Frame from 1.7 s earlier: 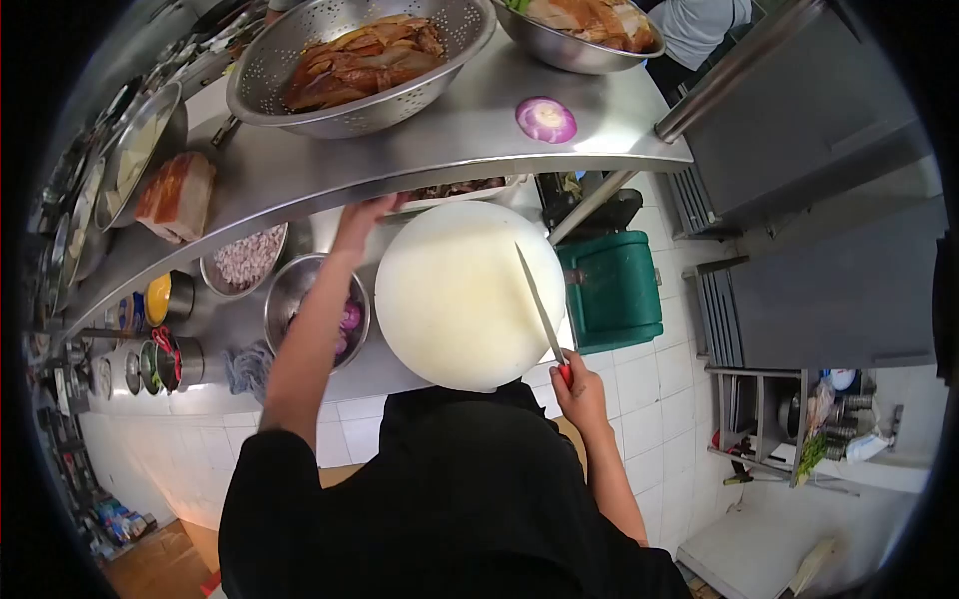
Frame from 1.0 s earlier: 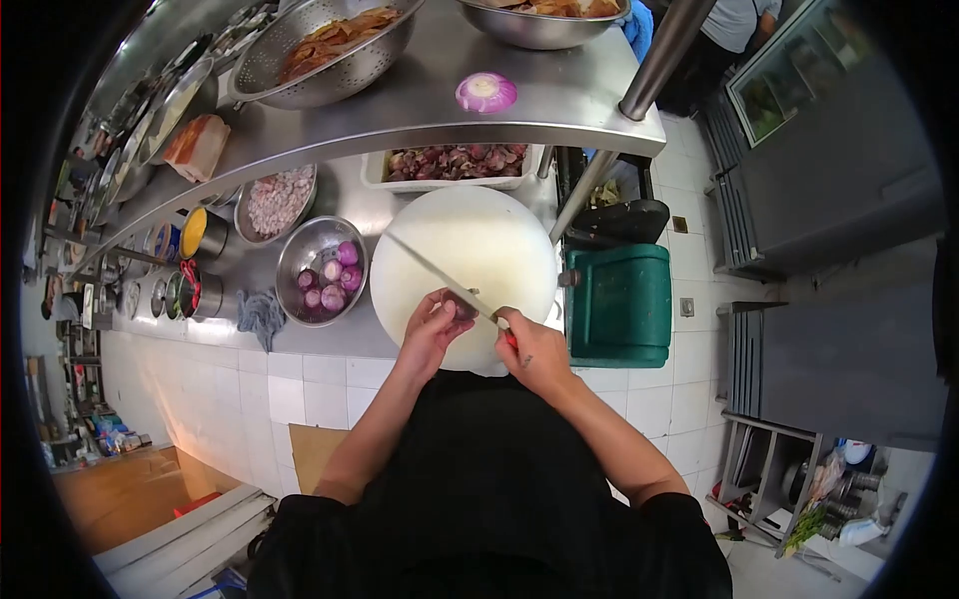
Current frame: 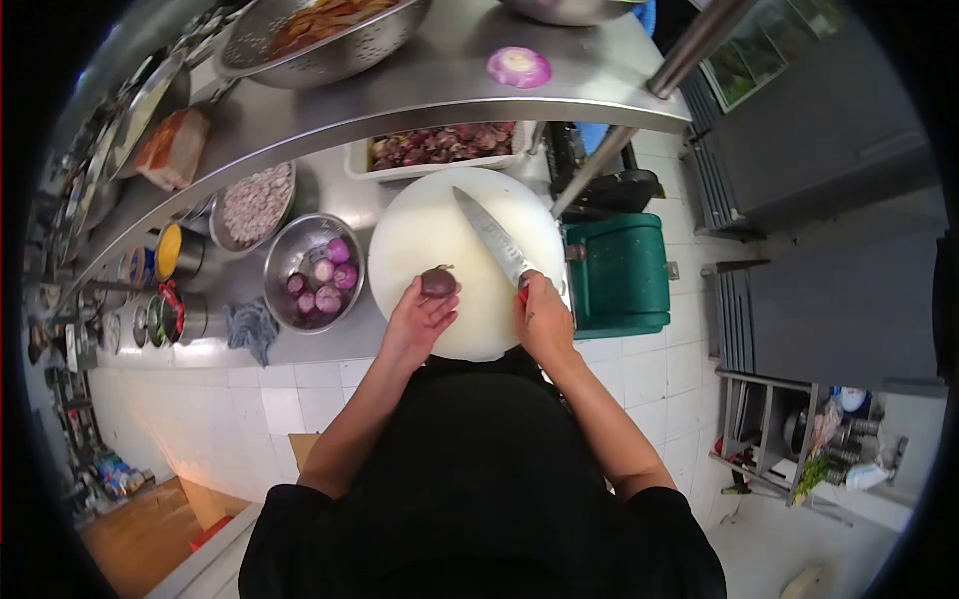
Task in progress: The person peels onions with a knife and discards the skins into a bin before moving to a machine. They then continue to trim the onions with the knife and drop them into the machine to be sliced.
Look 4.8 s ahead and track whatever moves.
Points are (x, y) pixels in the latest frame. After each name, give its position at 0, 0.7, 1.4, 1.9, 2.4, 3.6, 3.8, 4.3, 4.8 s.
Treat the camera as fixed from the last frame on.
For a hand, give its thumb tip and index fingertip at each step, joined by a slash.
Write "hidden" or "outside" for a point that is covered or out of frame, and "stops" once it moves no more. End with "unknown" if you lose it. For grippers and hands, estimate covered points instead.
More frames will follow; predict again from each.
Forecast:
red-handled chef's knife: (499, 247) (529, 282) (447, 286) (442, 287) (448, 297) (474, 268) (453, 285) (436, 308) (435, 313)
small red onion: (437, 283) (437, 284) (473, 283) (472, 280) (471, 287) (448, 284) (463, 285) (457, 295) (459, 297)
left hand: (412, 279)/(440, 279) (418, 284)/(439, 274) (467, 295)/(476, 279) (467, 292)/(476, 281) (466, 301)/(472, 285) (439, 289)/(449, 269) (451, 297)/(463, 281) (448, 303)/(446, 283) (450, 306)/(446, 287)
right hand: (519, 297)/(529, 276) (540, 312)/(544, 296) (499, 308)/(507, 295) (499, 307)/(506, 295) (509, 316)/(509, 301) (522, 308)/(527, 292) (504, 310)/(509, 294) (498, 323)/(500, 304) (499, 329)/(501, 311)

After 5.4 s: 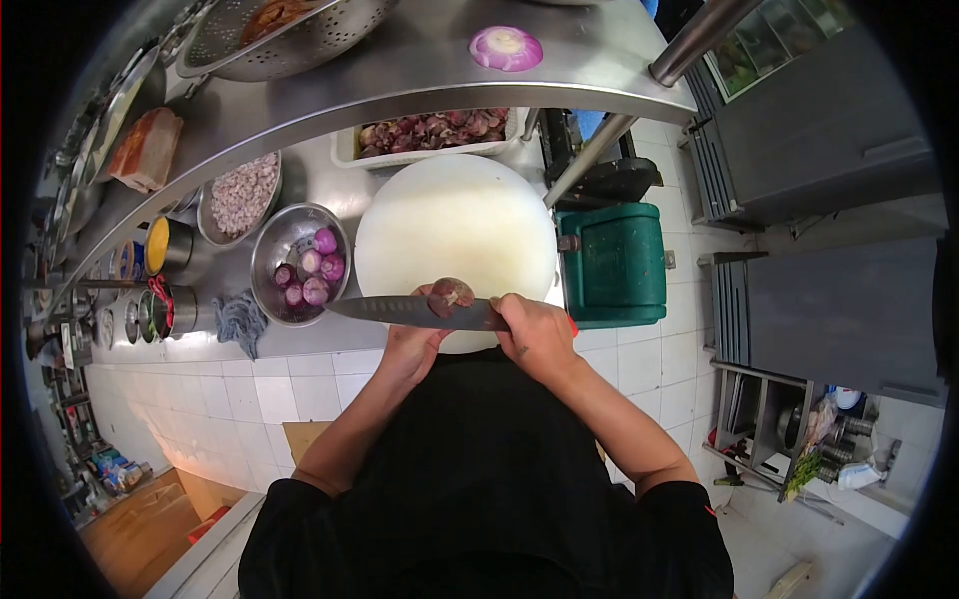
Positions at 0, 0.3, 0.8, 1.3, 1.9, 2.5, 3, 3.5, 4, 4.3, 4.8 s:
red-handled chef's knife: (432, 313) (439, 314) (496, 283) (491, 263) (451, 288) stops
small red onion: (450, 295) (452, 299) (449, 298) (429, 285) (403, 288) (386, 307) (388, 306) (408, 296) (436, 285) (420, 286) (424, 296)
onion root end slice: hidden hidden (506, 239) (506, 239) (506, 239) (504, 240) (441, 217) (536, 252) hidden hidden hidden
small onion tip piece: hidden hidden hidden (438, 217) (438, 217) (438, 217) (434, 221) (532, 253) hidden hidden hidden
left hand: (446, 310)/(441, 291) (447, 312)/(442, 291) (438, 305)/(448, 289) (413, 289)/(435, 267) (375, 293)/(409, 269) (361, 313)/(393, 286) (362, 315)/(391, 287) (385, 302)/(412, 276) (418, 288)/(433, 255) (401, 295)/(416, 265) (396, 291)/(437, 282)
right hand: (503, 326)/(502, 307) (507, 323)/(504, 306) (539, 306)/(543, 295) (526, 306)/(539, 285) (475, 312)/(474, 288) (498, 246)/(506, 234) (440, 225)/(441, 214) (534, 260)/(542, 256) (601, 226)/(599, 224) (482, 292)/(488, 271) (472, 268)/(467, 268)

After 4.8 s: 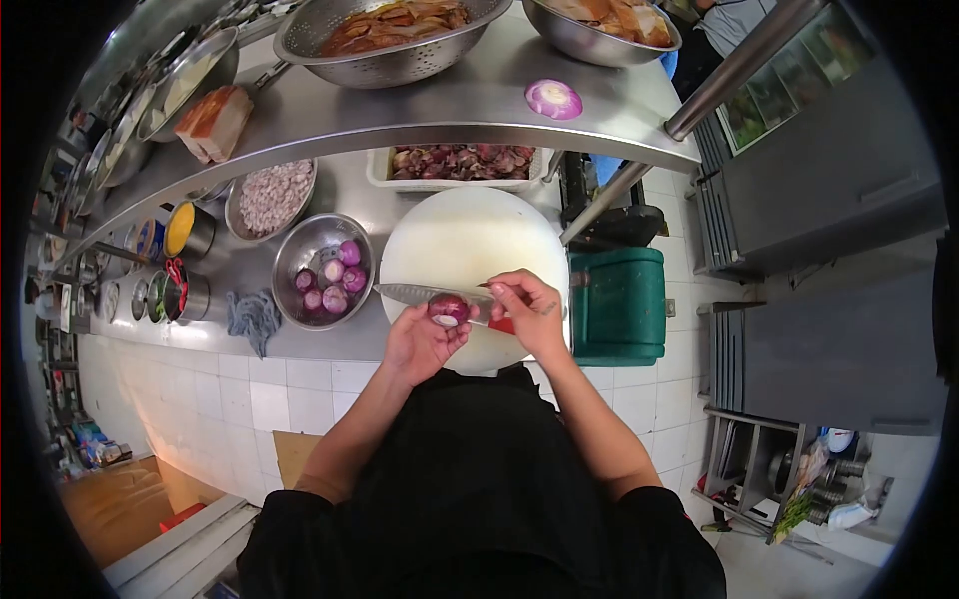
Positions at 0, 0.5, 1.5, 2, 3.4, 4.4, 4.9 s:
red-handled chef's knife: (477, 304) (477, 304) (519, 262) (498, 293) hidden (476, 277) (466, 288)
small red onion: (448, 310) (446, 315) (417, 278) (433, 275) (457, 302) (467, 304) (463, 311)
left hand: (423, 302)/(461, 299) (420, 311)/(457, 296) (391, 279)/(428, 265) (410, 273)/(443, 270) (437, 316)/(457, 298) (445, 299)/(471, 296) (442, 297)/(466, 296)
right hand: (495, 289)/(490, 288) (653, 205)/(648, 202) (521, 320)/(519, 310) (499, 322)/(502, 281) unknown

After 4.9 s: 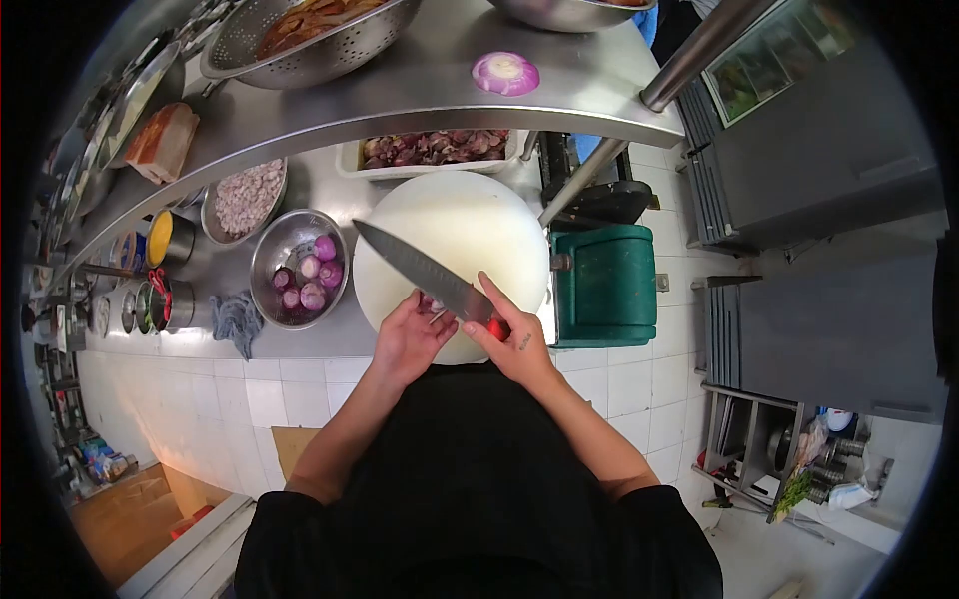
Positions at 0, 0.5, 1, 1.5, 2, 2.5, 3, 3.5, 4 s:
red-handled chef's knife: (436, 282) (418, 301) (510, 285) (576, 323) (643, 345) (733, 351) (742, 251) (751, 175) (664, 67)
small red onion: (435, 305) (450, 287) (381, 328) (312, 329) (380, 377) (505, 344) (693, 256) (706, 174) (670, 138)
steel bowl of peeled onions: (300, 268) (300, 268) (300, 268) (297, 267) (388, 285) (475, 279) (483, 271) stops
left hand: (412, 292)/(437, 289) (421, 298)/(448, 286) (352, 316)/(385, 308) (297, 314)/(314, 316) (366, 351)/(381, 350) (492, 326)/(503, 322) (677, 221)/(695, 238) (695, 167)/(703, 166) (664, 144)/(665, 134)
right hand: (465, 329)/(484, 275) (461, 341)/(475, 277) (538, 333)/(552, 293) (588, 370)/(602, 341) (646, 389)/(654, 367) (740, 384)/(744, 364) (758, 277)/(755, 261) (765, 194)/(759, 186) (687, 72)/(670, 59)

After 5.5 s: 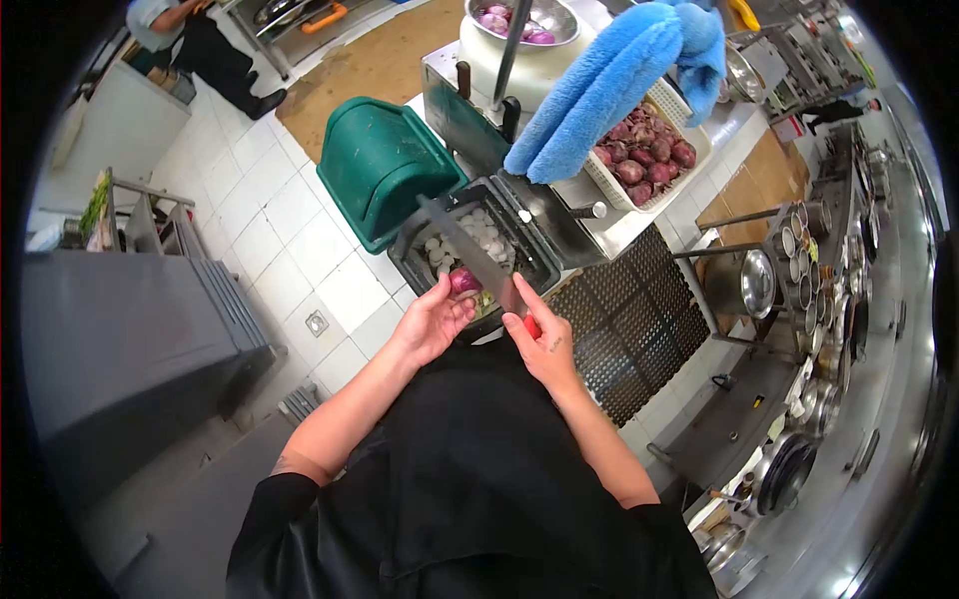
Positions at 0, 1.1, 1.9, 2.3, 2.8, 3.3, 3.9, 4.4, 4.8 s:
red-handled chef's knife: (482, 267) (492, 242) (487, 277) (509, 240) (441, 293) (448, 278) (441, 277) (465, 271) (474, 287)
small red onion: (465, 283) (500, 290) (463, 284) (455, 276) (466, 275) (451, 293) (465, 269) (483, 267) (493, 276)
left hand: (440, 278)/(467, 278) (479, 292)/(496, 281) (441, 288)/(465, 257) (431, 279)/(455, 257) (452, 285)/(460, 259) (448, 288)/(458, 265) (449, 283)/(463, 263) (471, 284)/(481, 263) (481, 295)/(491, 272)
right hand: (503, 320)/(521, 277) (529, 291)/(524, 257) (500, 301)/(488, 265) (517, 253)/(505, 241) (485, 328)/(489, 265) (489, 315)/(485, 267) (488, 316)/(486, 256) (512, 308)/(506, 252) (525, 319)/(517, 263)

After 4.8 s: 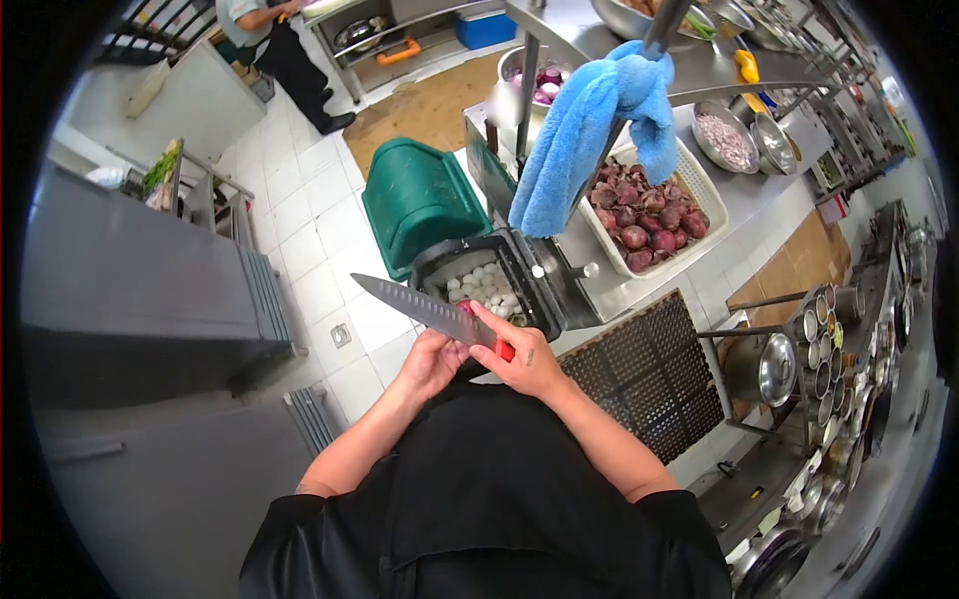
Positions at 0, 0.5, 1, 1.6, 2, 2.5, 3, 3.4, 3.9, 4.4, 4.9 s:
red-handled chef's knife: (437, 314) (415, 301) (400, 302) (416, 301) (421, 299) (446, 262) (412, 301) (454, 260) (437, 272) (393, 317) (398, 310)
small red onion: (465, 311) (446, 303) (430, 302) (445, 299) (446, 299) (428, 311) (432, 312) (424, 313) (426, 308) stops
left hand: (450, 325)/(466, 308) (429, 316)/(450, 303) (412, 314)/(433, 301) (426, 314)/(445, 301) (429, 312)/(450, 299) (405, 307)/(434, 301) (410, 313)/(440, 302) (399, 308)/(433, 303) (401, 301)/(433, 302) (407, 309)/(431, 302) (411, 311)/(435, 302)
right hand: (478, 352)/(478, 302) (444, 345)/(453, 293) (430, 340)/(432, 292) (446, 341)/(452, 293) (447, 341)/(452, 296) (464, 319)/(473, 283) (439, 348)/(443, 306) (471, 315)/(478, 291) (458, 324)/(464, 298) (430, 353)/(442, 296) (434, 347)/(435, 299)

